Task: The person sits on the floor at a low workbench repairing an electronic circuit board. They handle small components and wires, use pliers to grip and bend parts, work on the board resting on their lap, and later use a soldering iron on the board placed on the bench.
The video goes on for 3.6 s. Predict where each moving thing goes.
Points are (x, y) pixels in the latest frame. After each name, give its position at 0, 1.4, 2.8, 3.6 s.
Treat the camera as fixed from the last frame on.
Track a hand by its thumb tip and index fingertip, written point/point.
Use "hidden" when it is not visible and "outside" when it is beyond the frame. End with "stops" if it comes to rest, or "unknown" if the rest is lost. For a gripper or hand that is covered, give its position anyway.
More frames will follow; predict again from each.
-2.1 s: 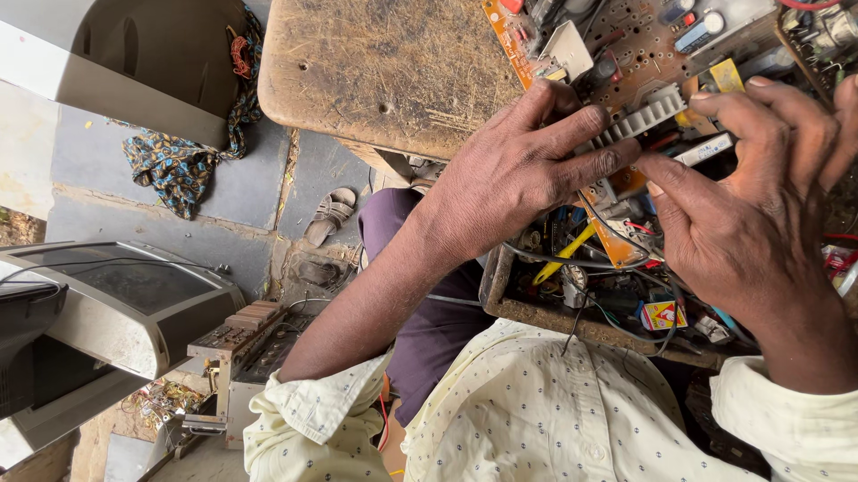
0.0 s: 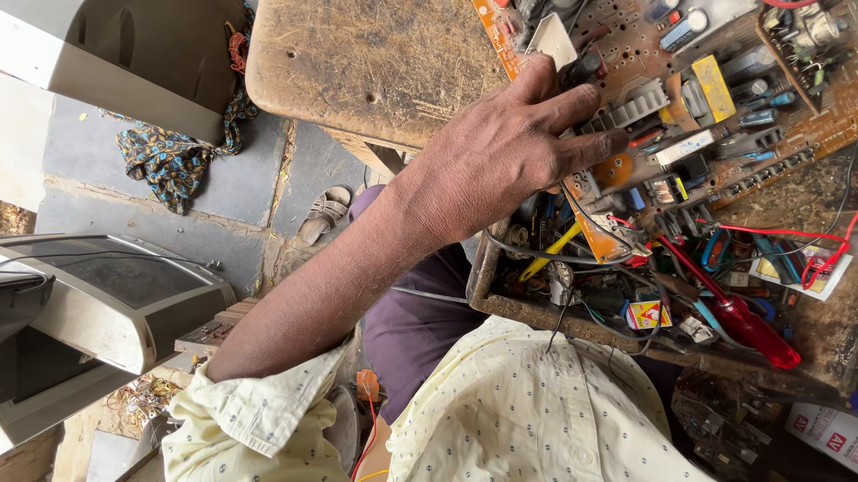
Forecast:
soldering iron with black handle: hidden (770, 247) (743, 245) (731, 246)
right hand: outside (817, 307)/(807, 298) (784, 306)/(794, 292) (766, 311)/(773, 286)

